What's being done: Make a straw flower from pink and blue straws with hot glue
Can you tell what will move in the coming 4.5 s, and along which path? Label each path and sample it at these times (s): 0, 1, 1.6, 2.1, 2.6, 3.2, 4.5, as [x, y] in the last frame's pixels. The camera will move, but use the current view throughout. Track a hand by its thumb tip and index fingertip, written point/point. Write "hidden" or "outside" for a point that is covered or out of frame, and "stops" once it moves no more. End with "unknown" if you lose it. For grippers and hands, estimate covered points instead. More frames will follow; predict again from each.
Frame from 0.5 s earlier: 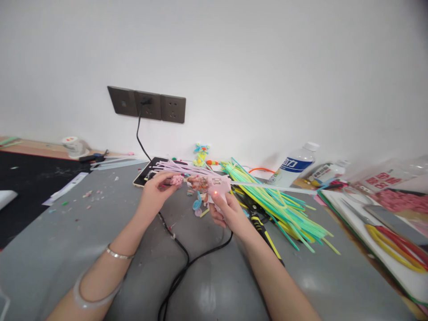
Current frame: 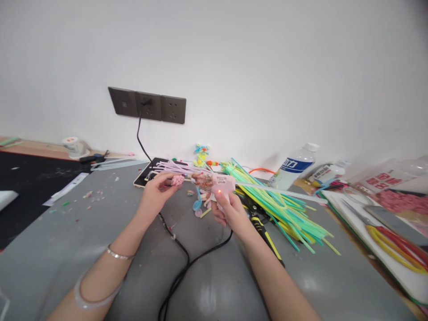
pink hot glue gun: [221, 185] [97, 192] [109, 203] stops
pink straw flower: [177, 179] [196, 197] [191, 191] [186, 185] [187, 185] [197, 198] [199, 203]
blue straw with coiled end: [199, 201] [199, 201] [199, 201] [199, 201] [201, 189] [213, 178] [211, 180]
left hand: [181, 184]/[180, 177] [199, 203]/[196, 198] unknown
right hand: [217, 191]/[210, 202] [105, 203]/[113, 175] [136, 197]/[135, 193] [212, 189]/[213, 193] [200, 195]/[205, 203] [201, 193]/[204, 199] [203, 196]/[207, 202]

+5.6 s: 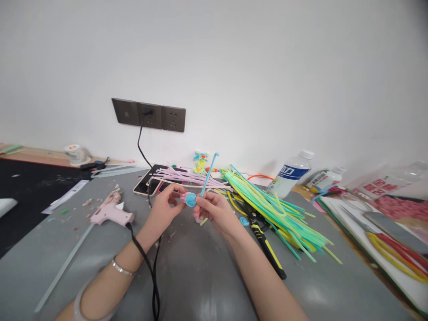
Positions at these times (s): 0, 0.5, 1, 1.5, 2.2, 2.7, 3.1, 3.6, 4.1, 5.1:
pink straw flower: [183, 197] [184, 196] [178, 190] [176, 196] [174, 199] [175, 201] [174, 202] [173, 200] [174, 203] [179, 196]
blue straw with coiled end: [204, 185] [206, 185] [213, 183] [203, 188] [206, 189] [207, 194] [207, 195] [203, 188] [204, 188] [211, 185]
right hand: [195, 198]/[195, 204] [198, 197]/[198, 202] [204, 191]/[205, 198] [194, 195]/[198, 206] [193, 195]/[195, 203] [193, 196]/[195, 203] [193, 198]/[195, 203] [197, 196]/[198, 199] [196, 200]/[199, 205] [201, 195]/[205, 205]

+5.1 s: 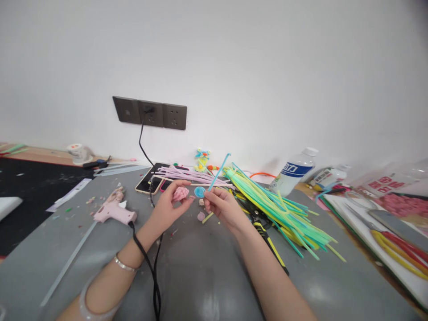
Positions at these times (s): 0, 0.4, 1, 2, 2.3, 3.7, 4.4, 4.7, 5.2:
pink straw flower: [181, 193] [190, 194] [189, 194] [190, 195] [190, 195] [191, 197] [190, 197] [190, 203] [187, 209]
blue straw with coiled end: [213, 183] [215, 182] [208, 184] [205, 187] [205, 187] [208, 191] [214, 195] [213, 203] [212, 209]
left hand: [190, 199]/[190, 187] [192, 198]/[198, 189] [191, 199]/[200, 186] [194, 200]/[199, 191] [194, 200]/[198, 190] [195, 203]/[200, 188] [193, 206]/[192, 181] [187, 206]/[201, 198] [188, 207]/[201, 198]
right hand: [203, 193]/[207, 202] [208, 190]/[211, 201] [199, 196]/[204, 204] [196, 199]/[203, 205] [196, 199]/[204, 204] [197, 201]/[201, 201] [201, 197]/[203, 198] [201, 204]/[202, 205] [204, 211]/[201, 212]

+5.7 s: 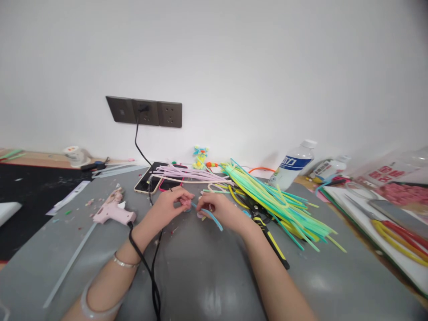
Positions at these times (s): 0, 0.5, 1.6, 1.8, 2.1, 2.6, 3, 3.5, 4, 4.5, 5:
blue straw with coiled end: [207, 213] [203, 218] [204, 219] [207, 212] [213, 207] [214, 207] [212, 192] stops
left hand: [188, 205]/[193, 201] [189, 203]/[195, 200] [191, 203]/[193, 198] [190, 203]/[194, 197] [188, 200]/[192, 194] [191, 198]/[188, 194] [190, 201]/[194, 198] [184, 206]/[198, 196] [187, 204]/[195, 195] [188, 203]/[186, 201] [186, 198]/[190, 189]
right hand: [199, 214]/[199, 215] [196, 219]/[197, 220] [187, 227]/[198, 223] [189, 220]/[199, 217] [193, 208]/[203, 211] [195, 206]/[204, 208] [200, 195]/[202, 197] [201, 197]/[200, 199] [204, 194]/[201, 197] [205, 191]/[205, 193] [202, 194]/[203, 198]

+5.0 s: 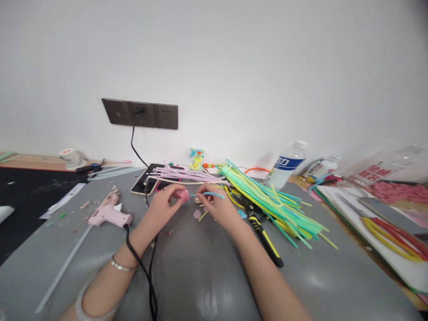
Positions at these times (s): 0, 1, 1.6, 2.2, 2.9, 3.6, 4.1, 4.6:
pink straw flower: [184, 195] [185, 199] [185, 199] [185, 200] [188, 204] stops
blue straw with coiled end: [209, 193] [205, 214] [207, 213] hidden hidden hidden hidden hidden
left hand: [182, 199]/[186, 190] [188, 201]/[189, 203] [185, 202]/[188, 200] [186, 203]/[185, 192] [186, 201]/[189, 203] [186, 202]/[187, 208] [187, 201]/[189, 204] [186, 201]/[188, 200]
right hand: [198, 195]/[199, 198] [201, 202]/[192, 203] [204, 194]/[198, 192] [188, 202]/[184, 200] [191, 203]/[190, 205] stops

